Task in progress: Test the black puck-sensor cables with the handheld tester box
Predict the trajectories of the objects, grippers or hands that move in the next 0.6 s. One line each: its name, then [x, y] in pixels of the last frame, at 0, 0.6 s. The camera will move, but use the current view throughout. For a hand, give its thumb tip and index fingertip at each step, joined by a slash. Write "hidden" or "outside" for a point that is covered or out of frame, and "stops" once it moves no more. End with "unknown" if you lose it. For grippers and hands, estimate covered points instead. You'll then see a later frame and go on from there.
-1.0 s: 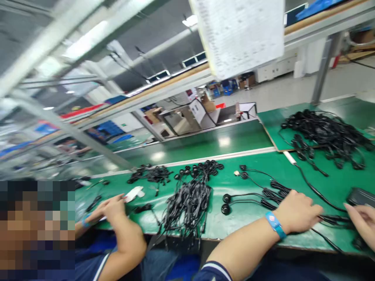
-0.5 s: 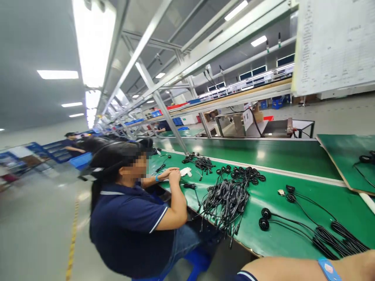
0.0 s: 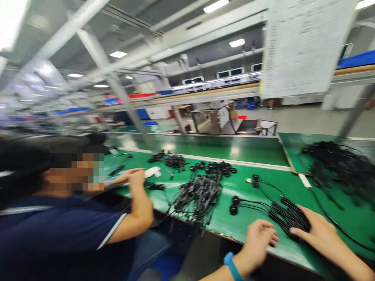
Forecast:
bunch of black puck-sensor cables: [304, 253] outside
left hand: [221, 235]/[218, 234] [214, 215]/[219, 221]

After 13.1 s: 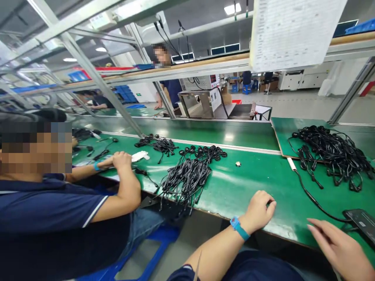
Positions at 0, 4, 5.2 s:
left hand: [217, 205]/[217, 206] [121, 153]/[122, 157] [126, 140]/[124, 146]

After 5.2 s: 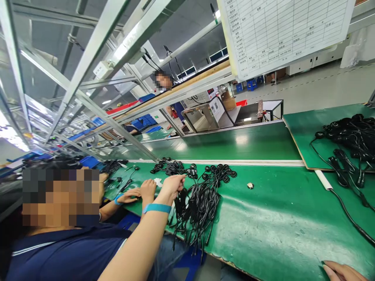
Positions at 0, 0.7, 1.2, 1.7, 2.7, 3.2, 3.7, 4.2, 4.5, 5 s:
black puck-sensor cable: hidden [259, 242] [323, 240] [332, 221] [294, 211] [291, 221] stops
black puck-sensor cable: hidden [260, 219] [329, 233] [343, 239] [341, 242] [338, 246] [364, 247] [354, 237] outside outside
black puck-sensor cable: hidden [261, 227] [329, 240] [347, 249] [345, 254] [334, 256] [336, 258] [336, 258] [336, 258] [307, 233]
black puck-sensor cable: hidden [261, 267] [322, 259] [330, 262] [334, 274] [325, 265] [321, 263] stops
small metal test piece: [250, 186] [250, 186] [250, 186] [250, 186] [250, 186] [250, 186] [250, 186] [250, 186] [250, 186] [269, 178]
left hand: [129, 170]/[128, 177] [186, 198]/[186, 197] [197, 220]/[197, 222] [191, 251]/[194, 259] [181, 201]/[179, 191] [172, 218]/[179, 213] [180, 214]/[180, 205] [181, 208]/[176, 210] [172, 217]/[169, 214] [170, 218]/[169, 214]

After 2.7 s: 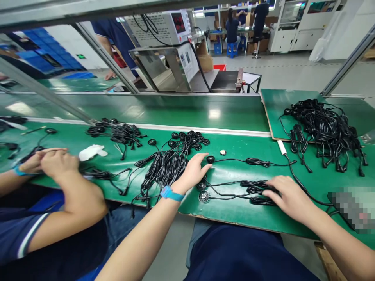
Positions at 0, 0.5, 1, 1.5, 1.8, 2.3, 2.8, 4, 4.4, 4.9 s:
black puck-sensor cable: [255, 185] [253, 187] [267, 186] [266, 180] [299, 226] stops
black puck-sensor cable: [258, 190] [256, 192] [257, 193] [257, 193] [257, 193] [245, 181] [264, 189] [270, 240] stops
black puck-sensor cable: [261, 201] [260, 196] [259, 195] [259, 195] [259, 195] [259, 195] [259, 195] [272, 218] [284, 251] [275, 268]
small metal test piece: [223, 152] [223, 152] [223, 152] [223, 152] [223, 152] [214, 149] hidden [194, 217] [171, 226] [179, 226]
black tester connector lead: hidden hidden hidden hidden hidden hidden [313, 239] [313, 239] outside outside
left hand: [153, 166]/[151, 157] [142, 181]/[150, 177] [150, 177]/[151, 170] [152, 172]/[147, 174] [143, 180]/[139, 178] [140, 181]/[139, 178] [136, 182]/[138, 181] [155, 205]/[148, 193] [150, 191]/[144, 186] unknown
right hand: [208, 194]/[208, 188] [211, 203]/[208, 198] [208, 180]/[212, 177] [214, 172]/[217, 175] [197, 166]/[197, 165] [167, 150]/[167, 153] [141, 203]/[143, 203] [210, 199]/[209, 192] [239, 212]/[240, 209] [249, 219]/[248, 211]

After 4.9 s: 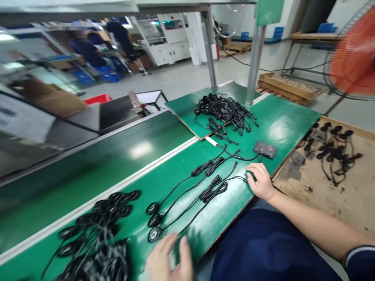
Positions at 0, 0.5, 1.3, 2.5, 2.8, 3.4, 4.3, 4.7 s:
black puck-sensor cable: [215, 192] [210, 178] [210, 172] [211, 167] [214, 168] [195, 157] stops
small metal test piece: [159, 237] [164, 228] [164, 228] [159, 226] [159, 225] [166, 186] stops
black tester connector lead: [238, 160] [254, 153] [240, 142] [216, 145] stops
right hand: [192, 177]/[188, 173] [201, 167]/[199, 160] [200, 163]/[196, 163] [212, 162]/[211, 156] stops

